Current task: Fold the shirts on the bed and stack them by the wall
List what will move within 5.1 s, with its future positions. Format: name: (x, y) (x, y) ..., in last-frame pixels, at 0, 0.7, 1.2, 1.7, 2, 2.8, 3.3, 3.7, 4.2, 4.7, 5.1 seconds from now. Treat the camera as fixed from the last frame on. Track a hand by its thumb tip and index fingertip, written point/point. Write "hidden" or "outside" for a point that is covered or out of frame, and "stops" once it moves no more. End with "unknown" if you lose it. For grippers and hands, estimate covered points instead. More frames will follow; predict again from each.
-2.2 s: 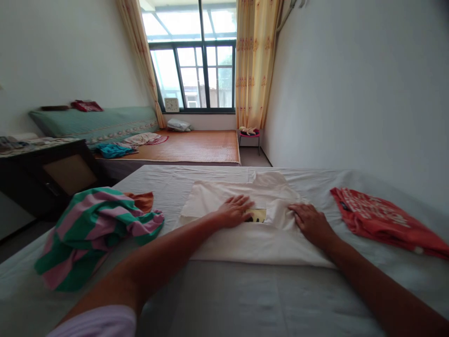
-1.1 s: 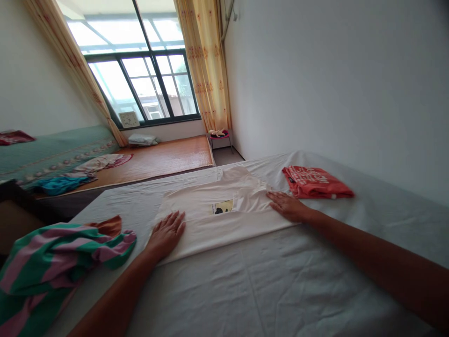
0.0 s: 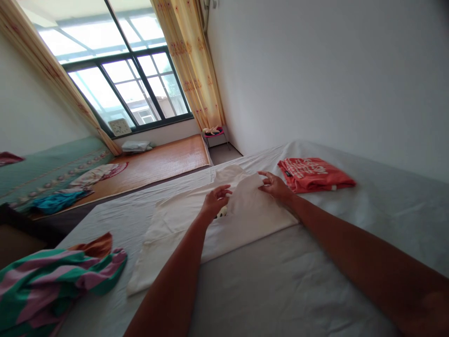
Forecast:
white T-shirt with cartoon print: (223, 223) (219, 228) (227, 228) (201, 221) (215, 218) (213, 224) (212, 229) (212, 232) (223, 232) (219, 228) (225, 228)
left hand: (230, 201)/(230, 188) (231, 206)/(234, 202) (237, 205)/(242, 199) (244, 212)/(239, 200) (208, 211)/(205, 201) (163, 206)/(162, 204) (147, 233)/(158, 221) (146, 235)/(156, 231) (217, 236)/(229, 226) (218, 207)/(219, 202) (221, 211)/(227, 200)
right hand: (259, 189)/(257, 174) (259, 195)/(258, 194) (257, 196)/(247, 191) (248, 208)/(246, 196) (251, 206)/(250, 195) (222, 167)/(225, 165) (253, 201)/(251, 197) (257, 213)/(248, 206) (254, 213)/(256, 207) (250, 188)/(251, 186) (246, 193)/(240, 186)

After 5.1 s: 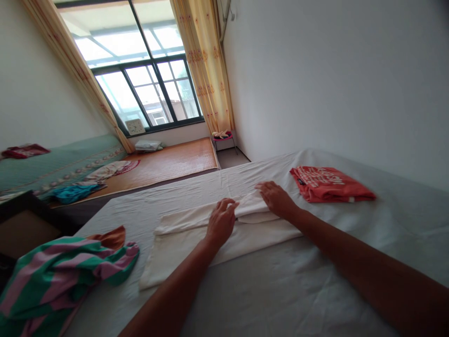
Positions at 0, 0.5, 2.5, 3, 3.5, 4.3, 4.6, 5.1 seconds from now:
white T-shirt with cartoon print: (237, 230) (243, 231) (231, 228) (241, 226) (254, 226) (256, 224) (250, 218) (275, 217)
left hand: (234, 214)/(240, 202) (245, 227)/(247, 214) unknown
right hand: (260, 197)/(253, 190) (261, 203)/(260, 193) (273, 199)/(268, 192) (283, 193)/(276, 189) (283, 196)/(275, 193) (288, 191)/(281, 189) (295, 186)/(288, 183) (295, 186)/(288, 183)

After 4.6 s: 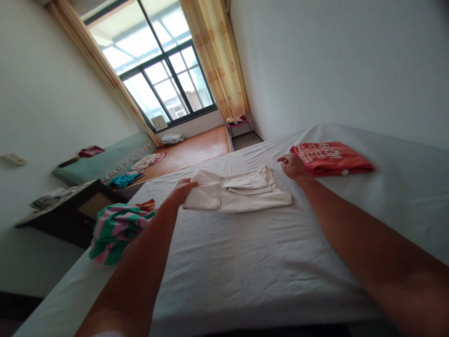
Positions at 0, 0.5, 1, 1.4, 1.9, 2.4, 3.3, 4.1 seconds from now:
white T-shirt with cartoon print: (237, 191) (281, 178) (280, 172) (260, 179) (229, 182) (208, 182) (204, 191) (191, 185)
left hand: (205, 185)/(204, 184) (262, 171)/(259, 162) (259, 162)/(254, 155) (234, 169)/(238, 166) (241, 179)/(241, 171) (247, 199)/(251, 186) (242, 208)/(249, 196) (238, 200)/(243, 186)
right hand: (283, 163)/(278, 161) (283, 163)/(278, 161) (258, 156)/(247, 168) (260, 178)/(260, 177) (262, 178)/(267, 181) (254, 178)/(252, 172) (252, 186)/(256, 184) (247, 181)/(249, 174)

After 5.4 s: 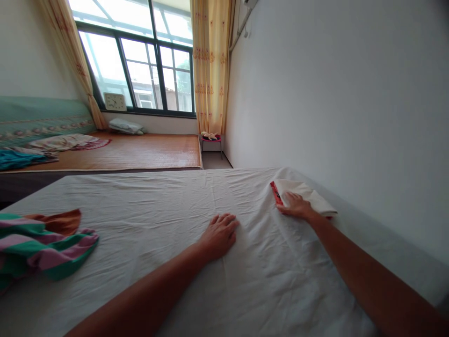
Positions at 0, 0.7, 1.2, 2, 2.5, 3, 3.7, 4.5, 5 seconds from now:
white T-shirt with cartoon print: (309, 197) (298, 203) (312, 205) stops
green and pink striped shirt: (35, 247) (35, 247) (35, 247) (169, 225) (223, 216) (231, 231) (197, 229) (210, 294) (205, 290)
right hand: (280, 205)/(284, 194) (300, 204)/(295, 195) (239, 213)/(234, 204) (233, 221)/(227, 214) (251, 196)/(236, 200) unknown

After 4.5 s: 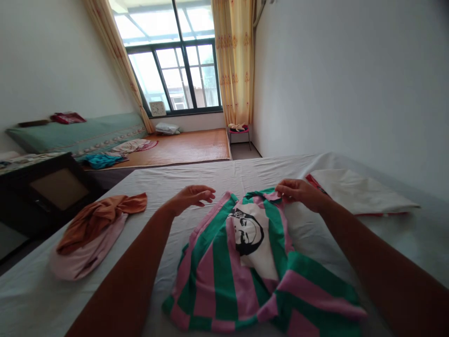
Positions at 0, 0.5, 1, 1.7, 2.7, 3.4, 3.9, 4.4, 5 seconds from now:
green and pink striped shirt: (242, 262) (238, 261) (234, 222) (238, 226) (238, 228) (240, 210) (242, 212) (236, 192) (237, 198)
left hand: (208, 196)/(214, 195) (218, 203)/(226, 197) (182, 176)/(175, 165) (209, 207)/(211, 200) (203, 182)/(203, 177) (194, 233)/(201, 226) (181, 245)/(188, 246) (197, 186)/(194, 184) (190, 214)/(197, 210)
right hand: (278, 190)/(276, 195) (276, 198)/(276, 197) (261, 151)/(264, 143) (334, 279)/(321, 272) (263, 176)/(267, 179) (284, 204)/(276, 206) (306, 233)/(300, 238) (269, 182)/(269, 184) (283, 203)/(285, 205)

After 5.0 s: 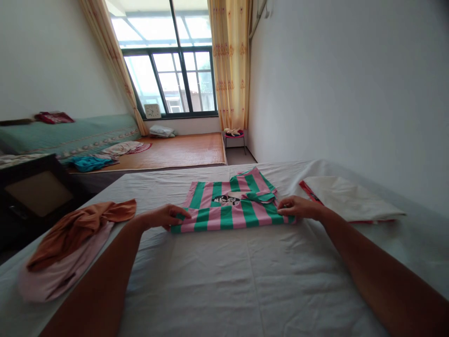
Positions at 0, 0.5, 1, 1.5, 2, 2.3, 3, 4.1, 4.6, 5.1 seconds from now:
green and pink striped shirt: (232, 205) (238, 204) (239, 205) (234, 204) (230, 201) (230, 202) (229, 200) (241, 211) (236, 213) (237, 212)
left hand: (182, 223)/(190, 218) (224, 207)/(227, 201) (247, 197)/(255, 193) (234, 200)/(241, 204) (254, 228)/(262, 216) (251, 223)/(262, 217) (251, 231)/(257, 211) (226, 202)/(229, 201) (198, 187)/(200, 184) (199, 185)/(201, 182)
right hand: (278, 211)/(280, 213) (273, 196)/(267, 194) (280, 192)/(273, 191) (285, 193)/(277, 193) (290, 216)/(289, 212) (305, 212)/(301, 212) (266, 228)/(256, 208) (262, 197)/(264, 203) (249, 173)/(254, 173) unknown

